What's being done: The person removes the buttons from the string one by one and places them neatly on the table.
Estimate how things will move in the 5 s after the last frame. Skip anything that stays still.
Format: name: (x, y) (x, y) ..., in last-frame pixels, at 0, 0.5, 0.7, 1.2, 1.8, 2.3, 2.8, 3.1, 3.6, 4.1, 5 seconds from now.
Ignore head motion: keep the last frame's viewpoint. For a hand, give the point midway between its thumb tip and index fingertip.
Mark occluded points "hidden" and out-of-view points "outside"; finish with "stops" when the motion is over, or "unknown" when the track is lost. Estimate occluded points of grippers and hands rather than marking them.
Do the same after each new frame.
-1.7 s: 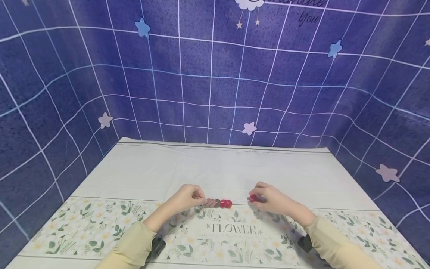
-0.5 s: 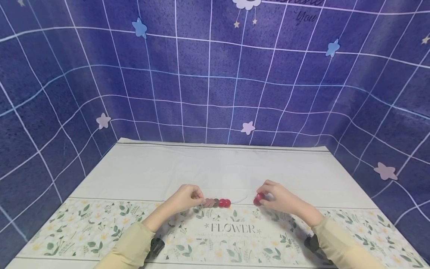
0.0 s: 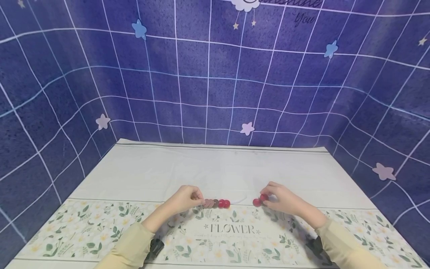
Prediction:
red button: (263, 197) (267, 197) (269, 198) (273, 199) (274, 200) (274, 202) (272, 203) (271, 203) (271, 203) (270, 203) hidden
right hand: (258, 198) (262, 198) (264, 199) (267, 201) (269, 202) (267, 204) (265, 205) (264, 206) (263, 204) (263, 202) (254, 196)

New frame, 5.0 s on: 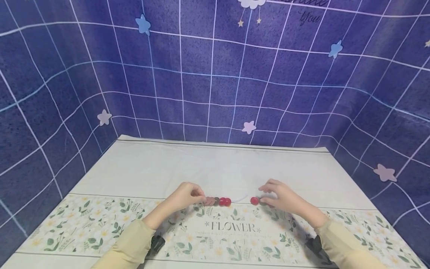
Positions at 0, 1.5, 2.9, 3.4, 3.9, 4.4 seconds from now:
right hand: (256, 195) (238, 196) (224, 200) (222, 201) (220, 204) (220, 205)

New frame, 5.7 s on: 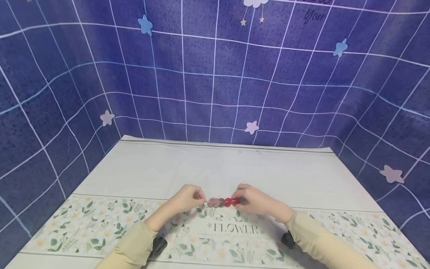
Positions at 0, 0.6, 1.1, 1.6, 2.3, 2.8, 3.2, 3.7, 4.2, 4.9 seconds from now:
red button: (234, 201) (239, 201) (242, 200) (244, 201) (248, 200) (250, 199) (252, 199) (254, 198) (256, 198) (258, 199)
right hand: (229, 203) (233, 203) (236, 201) (237, 202) (241, 201) (244, 200) (245, 200) (247, 201) (250, 200) (252, 200)

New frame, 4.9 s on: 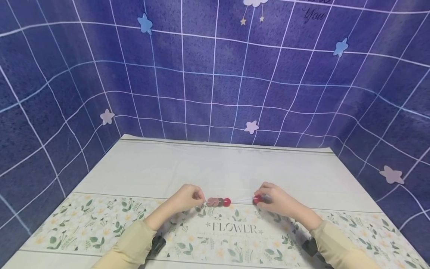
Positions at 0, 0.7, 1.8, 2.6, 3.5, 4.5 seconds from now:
red button: (257, 199) (260, 198) (267, 198) (273, 197) (280, 200) (283, 203)
right hand: (251, 200) (254, 200) (261, 199) (268, 198) (274, 202) (277, 205)

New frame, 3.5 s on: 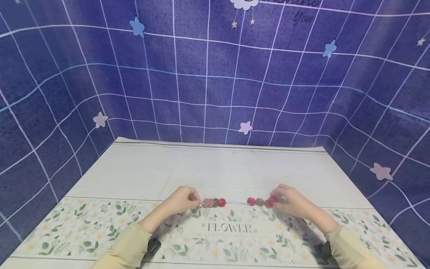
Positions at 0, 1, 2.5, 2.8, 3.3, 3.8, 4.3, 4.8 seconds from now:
right hand: (268, 201) (271, 204) (269, 203) (265, 198) (256, 193) (248, 192) (241, 192) (236, 193)

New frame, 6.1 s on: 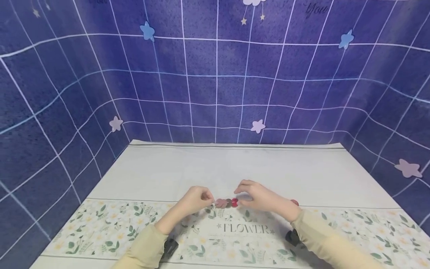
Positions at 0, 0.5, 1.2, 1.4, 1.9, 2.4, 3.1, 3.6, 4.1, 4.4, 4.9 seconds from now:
red button: (234, 203) (235, 201) (235, 201) (234, 202) (234, 201) (234, 201) (236, 200) (238, 200) (242, 200) (244, 199) (247, 199)
right hand: (232, 198) (229, 201) (228, 203) (228, 204) (227, 204) (227, 203) (229, 202) (231, 203) (235, 203) (237, 202) (240, 202)

